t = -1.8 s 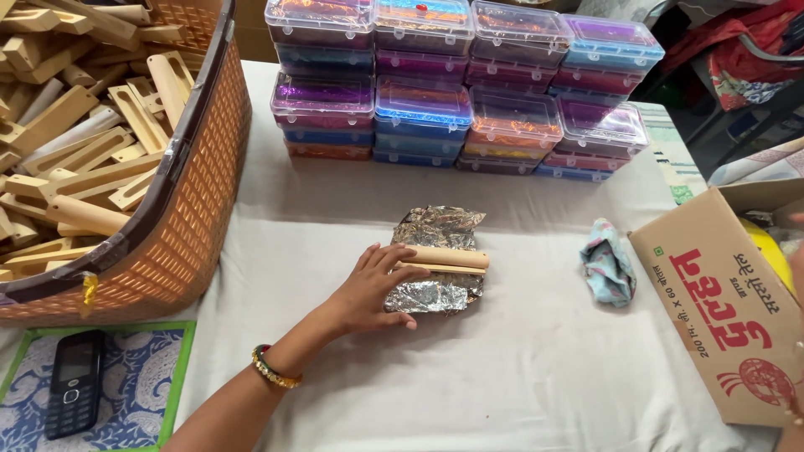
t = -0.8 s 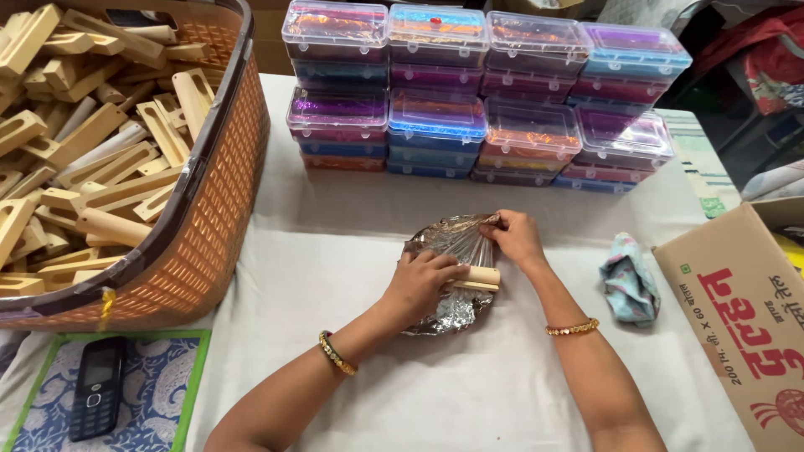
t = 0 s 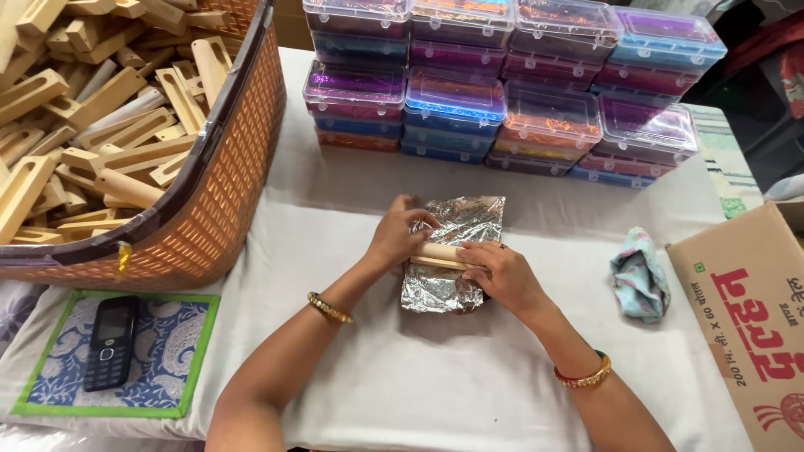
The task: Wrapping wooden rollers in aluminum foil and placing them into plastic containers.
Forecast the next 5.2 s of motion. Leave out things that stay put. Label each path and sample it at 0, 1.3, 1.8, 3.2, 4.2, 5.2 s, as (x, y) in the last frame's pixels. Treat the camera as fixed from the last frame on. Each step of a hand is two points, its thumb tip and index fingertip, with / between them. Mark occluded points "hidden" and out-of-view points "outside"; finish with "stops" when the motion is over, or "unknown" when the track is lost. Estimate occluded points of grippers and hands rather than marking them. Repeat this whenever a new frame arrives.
silver and copper foil wrapper: (452, 251) (438, 229) (435, 232) (443, 237) (439, 239) (430, 227)
left hand: (428, 230)/(433, 224) (413, 306)/(428, 278) (415, 286)/(417, 275) (407, 256)/(407, 250) (410, 252)/(401, 253) (465, 262)/(457, 260)
right hand: (464, 272)/(459, 251) (447, 286)/(449, 255) (462, 296)/(466, 286) (484, 272)/(480, 268) (483, 270)/(486, 267) (466, 279)/(469, 276)

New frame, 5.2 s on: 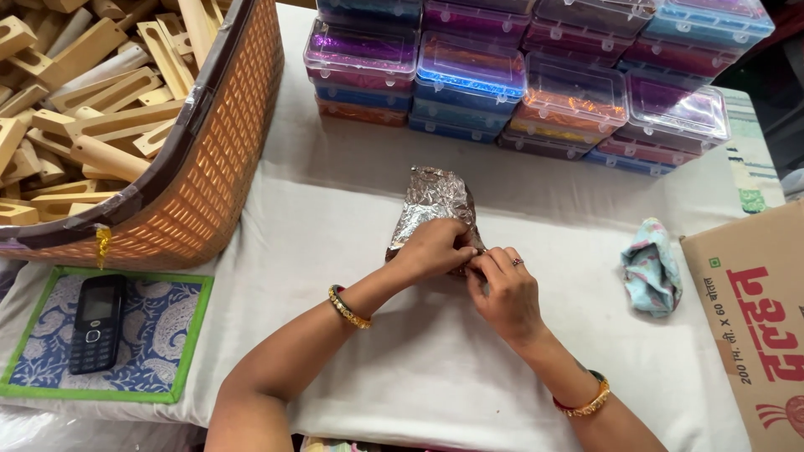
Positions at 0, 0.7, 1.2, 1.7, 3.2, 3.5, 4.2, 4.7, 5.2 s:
silver and copper foil wrapper: (437, 213) (443, 210) (442, 207) (442, 209) (463, 222) stops
left hand: (472, 252)/(463, 249) (473, 249)/(463, 246) (471, 254)/(468, 246) (472, 256)/(466, 249) (428, 254)/(443, 226) (430, 245)/(434, 214) (426, 247)/(421, 229) (426, 244)/(424, 222) (428, 238)/(422, 224)
right hand: (472, 271)/(476, 269) (453, 309)/(457, 306) (444, 260)/(446, 259) (465, 245)/(471, 237) (477, 269)/(480, 242) (478, 268)/(480, 242) (480, 280)/(484, 252) (486, 268)/(487, 247) (482, 265)/(488, 241)

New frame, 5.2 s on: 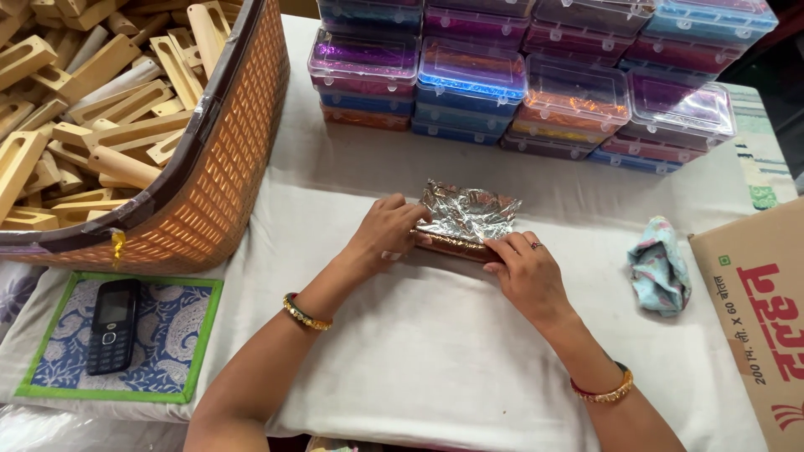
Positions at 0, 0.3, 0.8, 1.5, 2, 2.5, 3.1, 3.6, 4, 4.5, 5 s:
silver and copper foil wrapper: (464, 223) (466, 222) (465, 225) (463, 224) (460, 227) (463, 236) (464, 242) (458, 246) stops
left hand: (430, 239)/(424, 225) (431, 240)/(422, 226) (432, 234)/(424, 223) (444, 204)/(425, 198) (440, 223)/(437, 196) (439, 242)/(440, 221) (436, 240)/(433, 228) (422, 253)/(430, 242) (412, 248)/(424, 238) (433, 255)/(439, 241) (417, 265)/(433, 244)
right hand: (483, 265)/(490, 241) (487, 259)/(492, 242) (493, 252)/(494, 237) (486, 260)/(496, 238) (484, 261)/(494, 239) (492, 244)/(522, 194) (490, 261)/(493, 235) (491, 257)/(489, 247) (489, 260)/(488, 250) (495, 256)/(487, 248) (495, 254)/(488, 247)

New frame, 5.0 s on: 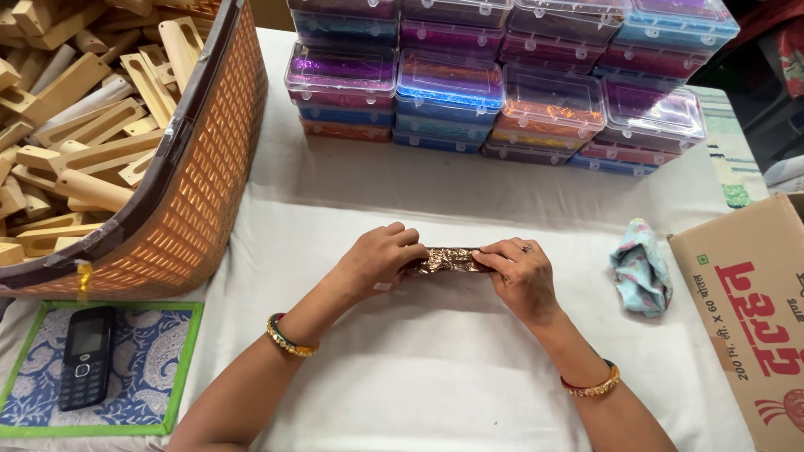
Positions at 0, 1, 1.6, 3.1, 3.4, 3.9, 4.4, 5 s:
left hand: (405, 276)/(420, 254) (408, 262)/(411, 247) (414, 252)/(416, 240) (449, 257)/(447, 247) (443, 256)/(446, 249) stops
right hand: (483, 261)/(476, 254) (476, 264)/(477, 250) (478, 259)/(481, 244) (465, 259)/(469, 264) (462, 253)/(465, 251) (464, 229)/(470, 227) (465, 222)/(472, 224) (411, 279)/(412, 277)

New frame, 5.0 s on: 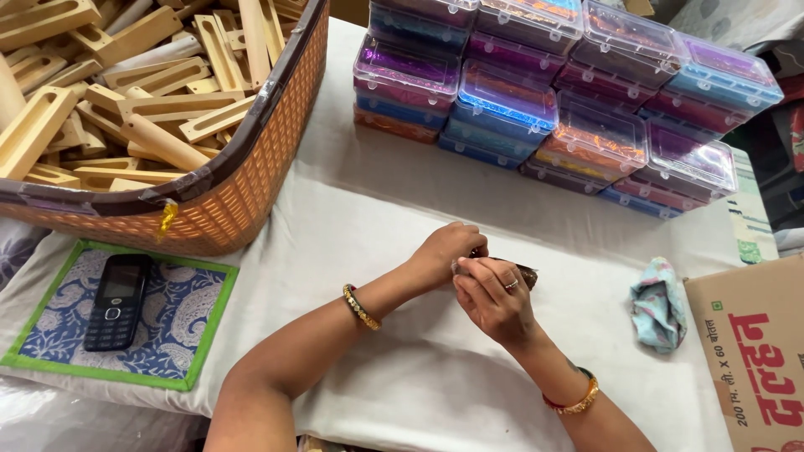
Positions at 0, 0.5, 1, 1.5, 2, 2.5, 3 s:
silver and copper foil wrapper: (492, 266) (496, 267) (497, 268) (494, 272) (497, 267) (423, 171) (363, 129)
left hand: (477, 267)/(478, 257) (477, 267)/(478, 257) (478, 274)/(477, 258) (477, 270)/(480, 259) (479, 268)/(486, 252) (406, 175)/(401, 167) (350, 129)/(339, 133)
right hand: (457, 276)/(459, 274) (466, 287)/(454, 275) (468, 292)/(462, 277) (514, 253)/(514, 235) (504, 273)/(502, 258) (521, 260)/(529, 237) (513, 266)/(514, 243)

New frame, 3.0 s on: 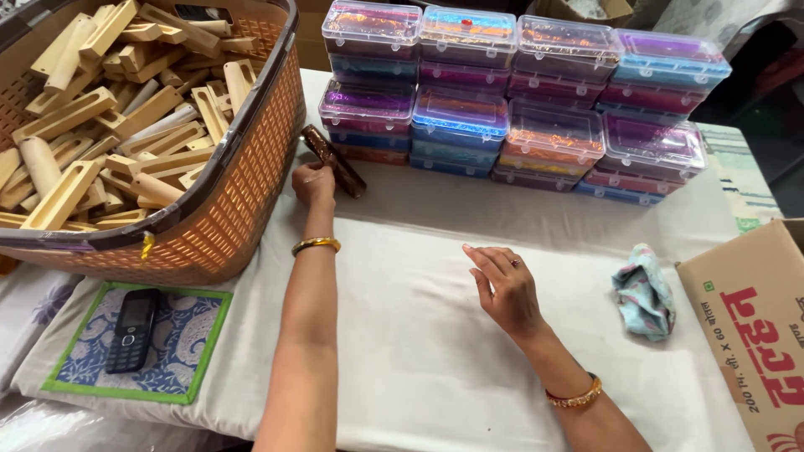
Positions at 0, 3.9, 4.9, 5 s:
light blue cloth: (643, 294) (643, 294) (646, 268) (642, 268)
left hand: (330, 162)/(322, 167) (492, 280)/(498, 235) (466, 305)/(475, 220) (450, 291)/(475, 218)

